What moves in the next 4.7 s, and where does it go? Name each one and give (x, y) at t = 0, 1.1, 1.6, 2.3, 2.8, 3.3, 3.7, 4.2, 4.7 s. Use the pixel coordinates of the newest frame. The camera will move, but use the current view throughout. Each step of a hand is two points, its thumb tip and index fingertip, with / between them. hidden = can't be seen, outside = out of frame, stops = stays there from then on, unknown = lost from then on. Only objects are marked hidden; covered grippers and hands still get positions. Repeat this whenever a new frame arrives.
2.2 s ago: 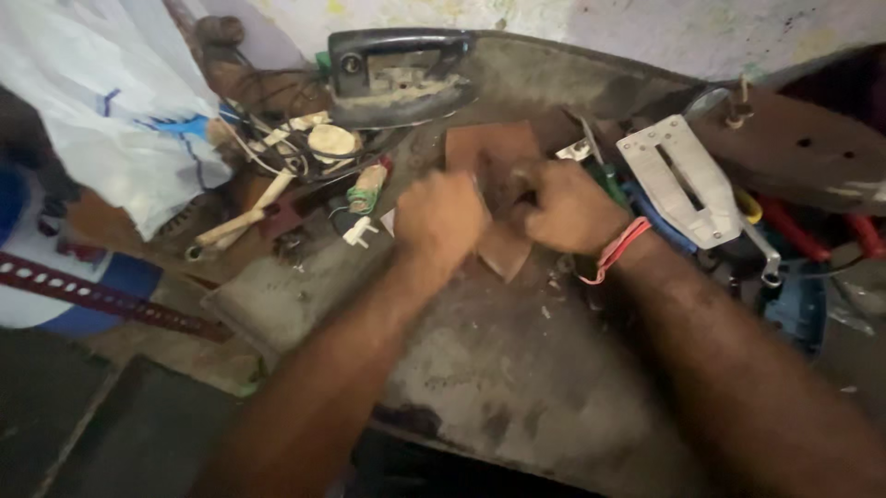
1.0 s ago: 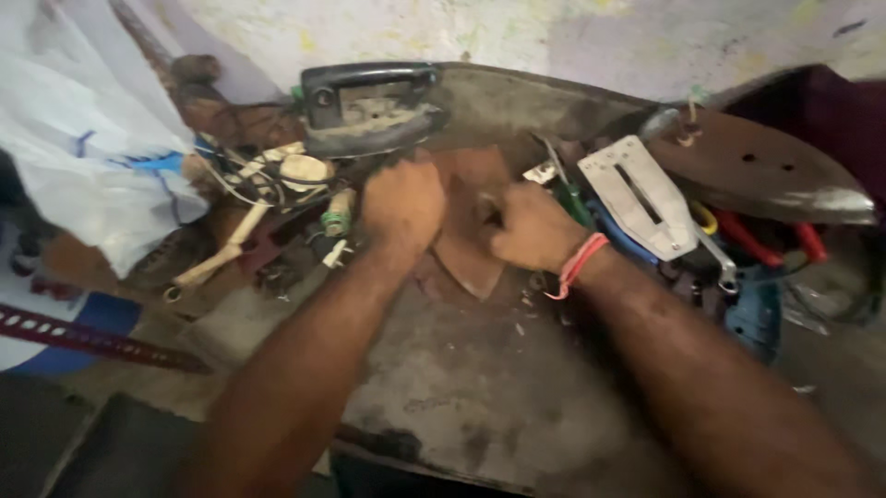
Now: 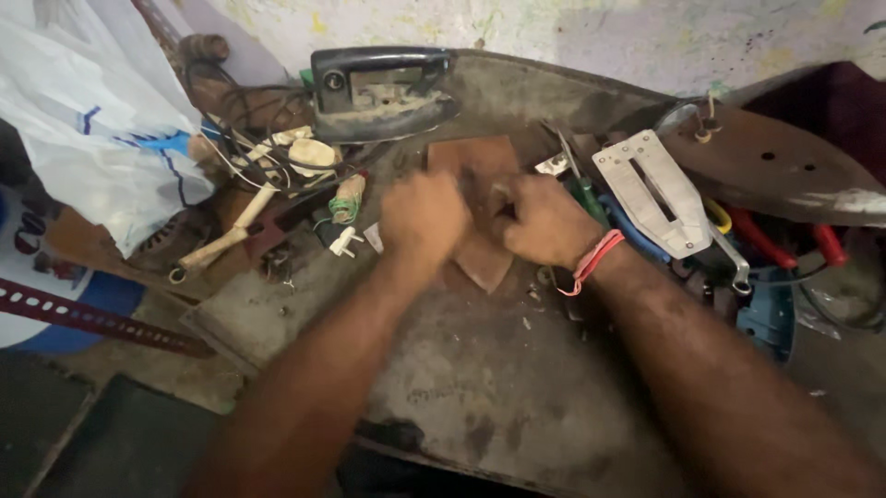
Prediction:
small green sandpaper piece: hidden hidden (460, 111) (507, 129) (521, 185) (507, 198) hidden hidden hidden
left hand: (447, 193)/(441, 199) (456, 213)/(449, 219) (461, 93)/(444, 100) (489, 119)/(501, 124) (465, 112)/(465, 108) (466, 115)/(463, 108) (460, 109)/(460, 105) (457, 104)/(455, 104) (457, 99)/(454, 104)
right hand: (506, 222)/(499, 215) (505, 223)/(497, 205) (514, 185)/(516, 176) (534, 146)/(533, 127) (513, 188)/(519, 173) (507, 200)/(516, 188) (481, 154)/(486, 139) (503, 206)/(513, 201) (506, 215)/(508, 202)

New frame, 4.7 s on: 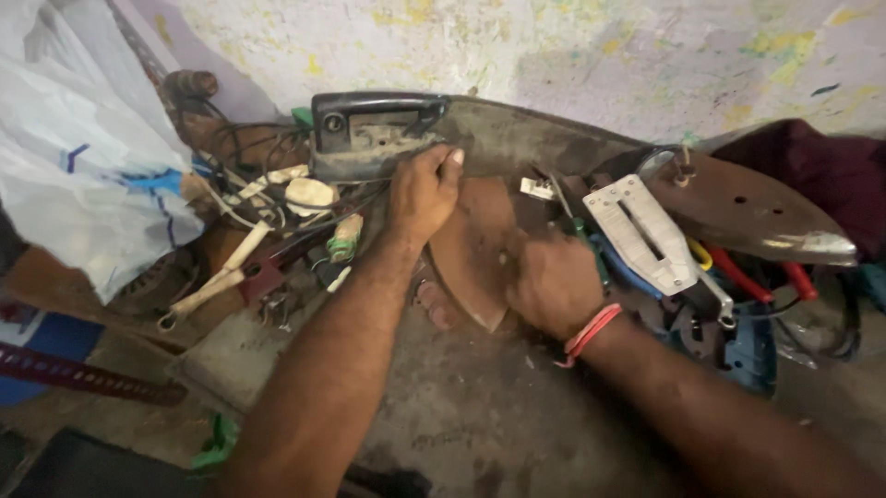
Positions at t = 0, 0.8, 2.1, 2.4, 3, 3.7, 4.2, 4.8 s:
left hand: (456, 153)/(451, 156) (451, 152)/(449, 161) (453, 152)/(445, 139) (439, 145)/(411, 117) (448, 151)/(442, 145) (451, 152)/(448, 147) stops
right hand: (506, 261)/(506, 249) (486, 220)/(501, 223) (488, 217)/(503, 216) (488, 225)/(501, 226) (488, 239)/(498, 244) (498, 280)/(500, 268) (493, 242)/(504, 242) (489, 245)/(506, 245)

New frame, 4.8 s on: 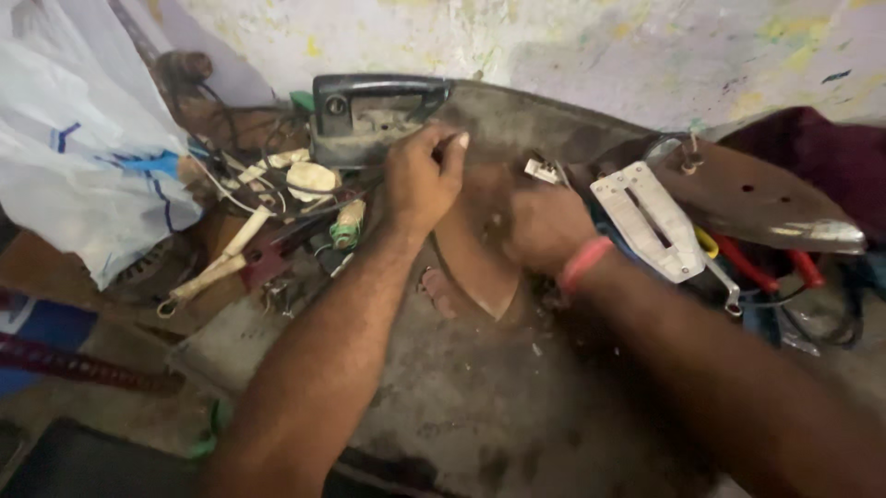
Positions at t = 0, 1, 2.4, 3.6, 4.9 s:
small green sandpaper piece: hidden hidden (507, 283) (488, 288) (486, 298)
left hand: (462, 131)/(457, 128) (472, 138)/(467, 138) (472, 147)/(463, 147) (470, 150)/(459, 149) (464, 149)/(453, 145)
right hand: (496, 226)/(513, 227) (506, 181)/(516, 179) (507, 287)/(506, 271) (473, 292)/(477, 270) (471, 305)/(472, 271)

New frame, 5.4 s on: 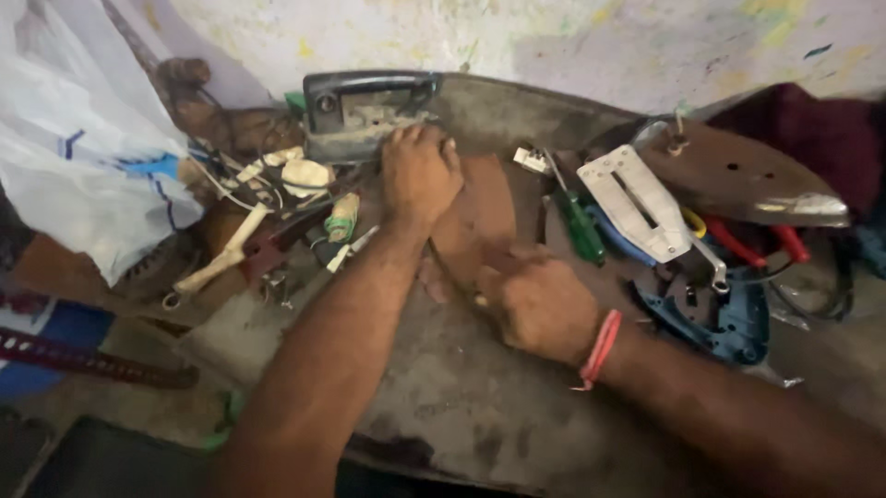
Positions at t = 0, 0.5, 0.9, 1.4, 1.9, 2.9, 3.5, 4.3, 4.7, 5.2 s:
rusty pointed iron plate: (473, 225) (473, 226) (473, 225) (474, 226) (475, 223) (468, 225) (474, 205) (474, 224) stops
small green sandpaper piece: (486, 295) (477, 292) (470, 289) (479, 292) (478, 289) (465, 283) (441, 247) (481, 289) (481, 285) (475, 285)
right hand: (464, 302)/(465, 276) (460, 295)/(455, 266) (457, 291)/(461, 265) (463, 297)/(467, 268) (463, 299)/(461, 275) (457, 284)/(458, 267) (441, 256)/(443, 241) (468, 291)/(468, 267) (474, 291)/(475, 273) (465, 292)/(465, 270)

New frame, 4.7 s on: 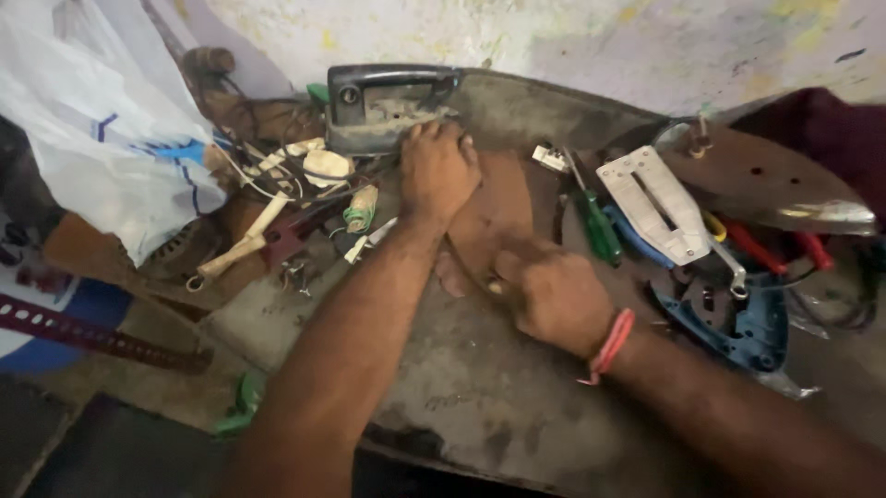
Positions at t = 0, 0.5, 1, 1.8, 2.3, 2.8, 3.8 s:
rusty pointed iron plate: (491, 221) (490, 223) (490, 222) (486, 209) (480, 220) (483, 223) (498, 246)
small green sandpaper piece: (498, 284) (493, 283) (497, 285) (466, 248) (470, 259) (483, 269) (534, 179)
left hand: (465, 141)/(456, 138) (462, 142)/(453, 141) (462, 144)/(455, 143) (463, 143)/(454, 142) (459, 144)/(451, 142) (459, 144)/(451, 143) (524, 199)/(513, 181)
right hand: (491, 289)/(493, 272) (483, 290)/(483, 268) (486, 290)/(484, 265) (461, 257)/(470, 236) (472, 265)/(473, 240) (468, 273)/(470, 250) (532, 206)/(536, 185)

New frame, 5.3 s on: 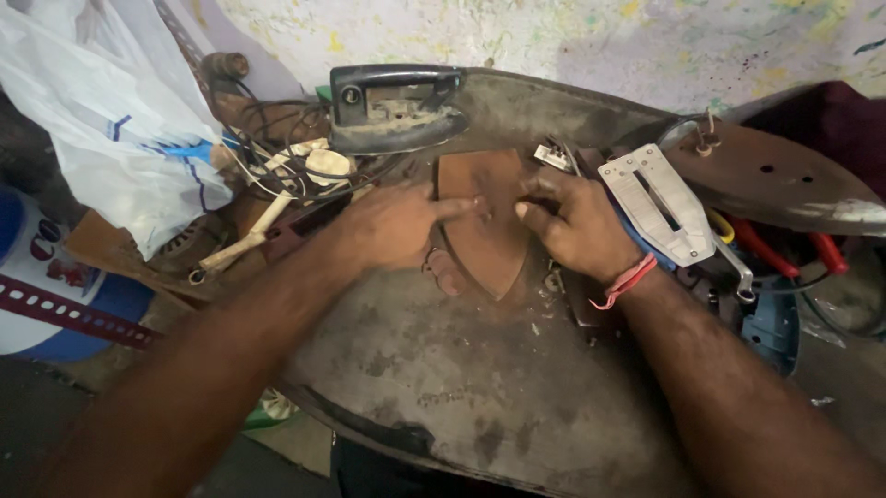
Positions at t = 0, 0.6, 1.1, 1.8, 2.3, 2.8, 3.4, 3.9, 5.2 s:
left hand: (426, 239)/(474, 202) (454, 222)/(492, 194) (428, 219)/(479, 194) (410, 241)/(474, 210) (412, 242)/(473, 216) (435, 242)/(483, 208) (422, 242)/(471, 206) (417, 249)/(465, 208) (439, 218)/(486, 205)
right hand: (523, 208)/(523, 189) (524, 212)/(516, 200) (525, 221)/(522, 207) (527, 227)/(524, 212) (527, 226)/(521, 211) stops

